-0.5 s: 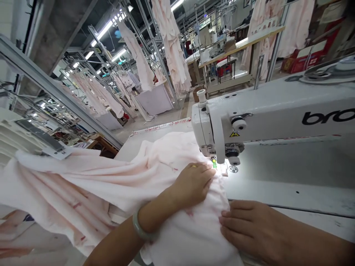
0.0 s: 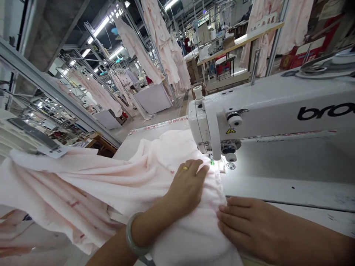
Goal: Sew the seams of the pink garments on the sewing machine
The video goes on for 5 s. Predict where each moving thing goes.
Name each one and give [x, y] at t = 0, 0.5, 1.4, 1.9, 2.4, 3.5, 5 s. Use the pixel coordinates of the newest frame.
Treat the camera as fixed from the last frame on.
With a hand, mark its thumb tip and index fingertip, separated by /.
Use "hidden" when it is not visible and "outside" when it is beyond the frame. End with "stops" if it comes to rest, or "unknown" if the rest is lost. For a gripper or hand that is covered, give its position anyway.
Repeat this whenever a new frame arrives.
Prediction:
pink fleece garment: [144, 181] [145, 177] [144, 178] [143, 176] [141, 169] [137, 172] [134, 172]
left hand: [198, 179]/[208, 170] [213, 180]/[216, 170] [211, 183]/[218, 178] [210, 181]/[217, 176] [204, 165]/[209, 167] [211, 170]/[200, 175] [207, 182]/[218, 178]
right hand: [229, 226]/[221, 232] [228, 213]/[217, 221] [227, 207]/[218, 216] [222, 193]/[215, 202] [217, 176]/[215, 185] [224, 182]/[219, 187] [225, 180]/[217, 182]

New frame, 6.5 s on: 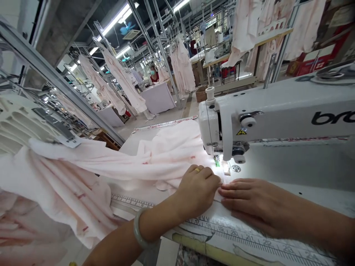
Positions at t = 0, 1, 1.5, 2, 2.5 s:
left hand: [213, 182]/[215, 186] [213, 184]/[217, 184] [212, 179]/[216, 178] [218, 180]/[216, 182] [219, 183]/[215, 186]
right hand: [230, 208]/[219, 210] [233, 208]/[217, 205] [229, 197]/[220, 199] [231, 185]/[226, 191] [230, 189]/[233, 199]

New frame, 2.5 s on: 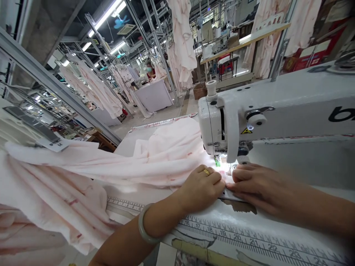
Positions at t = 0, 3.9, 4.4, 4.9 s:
pink fleece garment: [133, 167] outside stops
pink ruffled collar piece: hidden [48, 175] hidden [199, 212]
left hand: [220, 184]/[216, 186] [27, 156]/[20, 155] unknown

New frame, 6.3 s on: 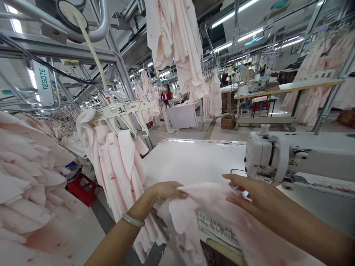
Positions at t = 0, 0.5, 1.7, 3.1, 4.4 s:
pink ruffled collar piece: [214, 201] [205, 197] [216, 192] [211, 180] [206, 180]
left hand: [190, 199]/[190, 202] [179, 206]/[173, 211] [249, 212]/[260, 210] [247, 195]/[252, 200] [240, 191]/[252, 195]
right hand: [229, 192]/[221, 179] [242, 244]/[224, 220] [279, 220]/[262, 216] [276, 207]/[259, 202] [271, 217]/[256, 201]

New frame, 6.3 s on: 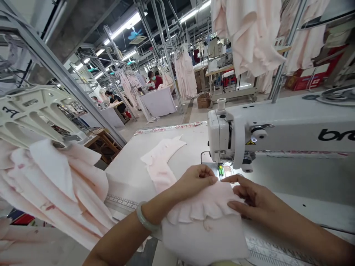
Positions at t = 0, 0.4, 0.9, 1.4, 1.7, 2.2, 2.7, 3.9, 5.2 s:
pink ruffled collar piece: [194, 203] [196, 205] [197, 207] [196, 206] [195, 204] [188, 197] [188, 193] [187, 182] [174, 189]
left hand: [226, 181]/[213, 182] [218, 193]/[217, 190] [236, 199]/[221, 191] [222, 184]/[217, 177] [219, 184]/[217, 186] [211, 185]/[222, 181] [212, 181]/[221, 181] [212, 182]/[221, 181] [158, 201]/[154, 206]
right hand: [225, 197]/[218, 182] [230, 193]/[226, 184] [224, 194]/[233, 206] [228, 192]/[235, 198] [231, 193]/[221, 186] [231, 189]/[221, 187] [236, 189]/[221, 185] [233, 192]/[220, 181] [225, 216]/[209, 193]

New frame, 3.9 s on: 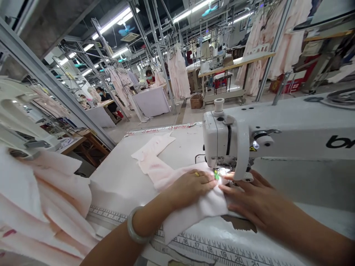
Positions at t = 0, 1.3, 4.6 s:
pink ruffled collar piece: [180, 188] [167, 197] [199, 246]
pink fleece garment: [42, 203] [42, 203] [89, 214]
left hand: [206, 187]/[216, 187] [149, 212]/[144, 218] [175, 192]/[163, 188]
right hand: [229, 200]/[216, 187] [222, 229]/[204, 202] [164, 219]/[147, 208]

